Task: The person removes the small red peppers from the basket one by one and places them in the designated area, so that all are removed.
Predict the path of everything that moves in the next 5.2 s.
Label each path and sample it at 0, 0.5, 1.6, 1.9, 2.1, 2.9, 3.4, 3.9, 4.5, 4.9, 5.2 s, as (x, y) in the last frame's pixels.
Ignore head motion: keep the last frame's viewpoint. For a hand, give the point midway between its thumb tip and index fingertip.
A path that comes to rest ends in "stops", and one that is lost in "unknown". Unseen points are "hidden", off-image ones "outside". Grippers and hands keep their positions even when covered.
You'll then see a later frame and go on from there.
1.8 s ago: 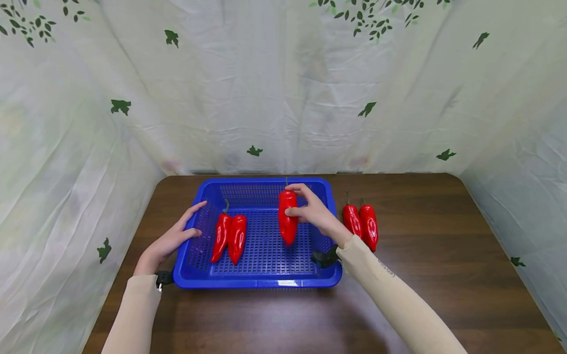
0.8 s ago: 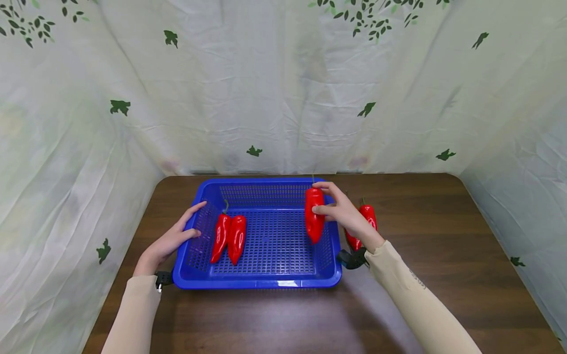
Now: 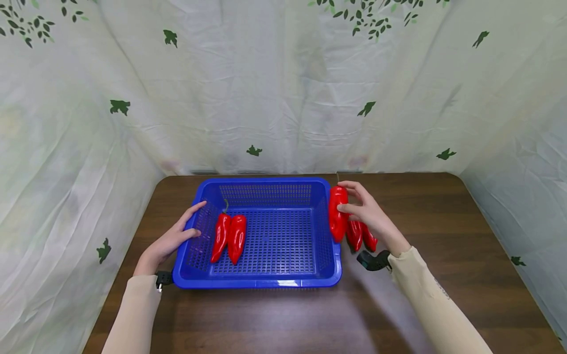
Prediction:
red pepper: (338, 213) (358, 212) (383, 218) (386, 221) (387, 222) (387, 226) stops
right hand: (331, 194) (352, 193) (377, 198) (379, 202) (380, 204) (378, 210) (376, 210) (377, 209) (384, 201) (364, 197) (346, 196)

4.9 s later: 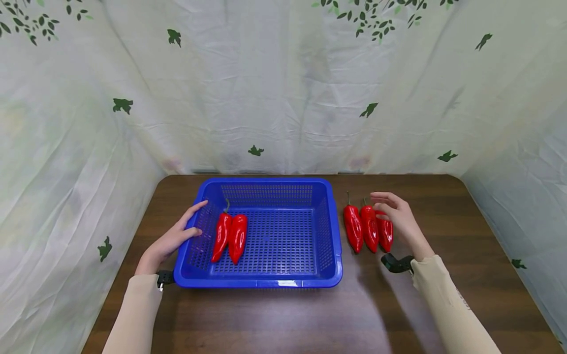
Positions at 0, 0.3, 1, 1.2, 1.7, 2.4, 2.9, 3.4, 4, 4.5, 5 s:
right hand: (366, 198) (347, 197) (309, 195) (299, 196) (278, 203) (257, 210) (246, 214) (239, 216) (233, 222) stops

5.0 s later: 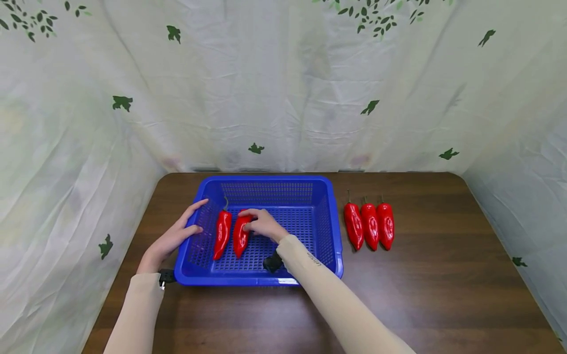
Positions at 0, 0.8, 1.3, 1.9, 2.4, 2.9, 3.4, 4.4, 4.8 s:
red pepper: (242, 235) (244, 232) (245, 232) (248, 224) (257, 216) (268, 210) (282, 207) (309, 205) (323, 205)
right hand: (232, 223) (232, 224) (234, 222) (236, 215) (245, 207) (256, 202) (272, 197) (299, 194) (315, 194)

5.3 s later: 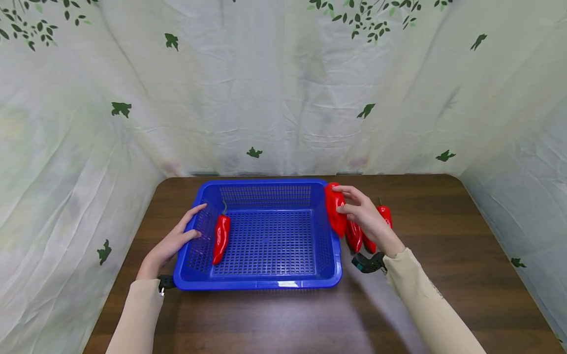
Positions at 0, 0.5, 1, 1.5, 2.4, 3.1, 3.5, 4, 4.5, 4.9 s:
red pepper: (336, 208) (351, 210) (365, 211) (384, 213) (401, 216) (403, 223) (401, 225) (400, 227) stops
right hand: (328, 198) (343, 199) (357, 200) (378, 200) (397, 204) (397, 211) (394, 213) stops

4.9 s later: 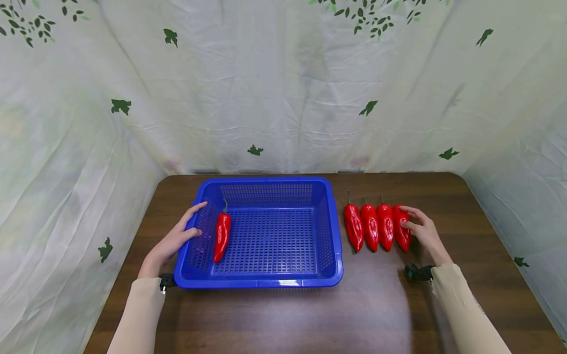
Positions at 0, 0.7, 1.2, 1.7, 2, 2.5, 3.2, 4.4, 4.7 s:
right hand: (394, 213) (403, 206) (386, 201) (361, 199) (346, 198) (326, 198) (292, 197) (252, 208) (245, 209)

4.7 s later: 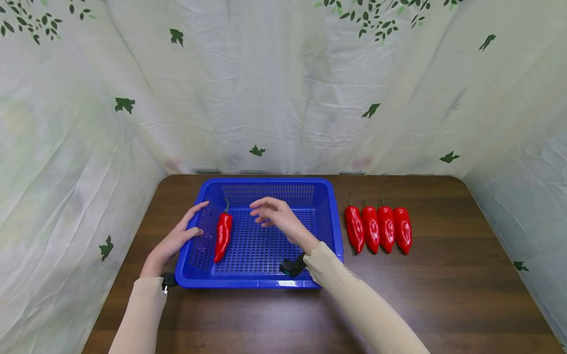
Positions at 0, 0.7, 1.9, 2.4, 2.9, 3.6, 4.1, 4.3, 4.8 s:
red pepper: (223, 237) (223, 237) (223, 237) (223, 237) (222, 237) (235, 235) (236, 231) (238, 229) (246, 220)
right hand: (247, 209) (237, 213) (222, 225) (216, 228) (214, 231) (222, 229) (223, 226) (224, 223) (233, 213)

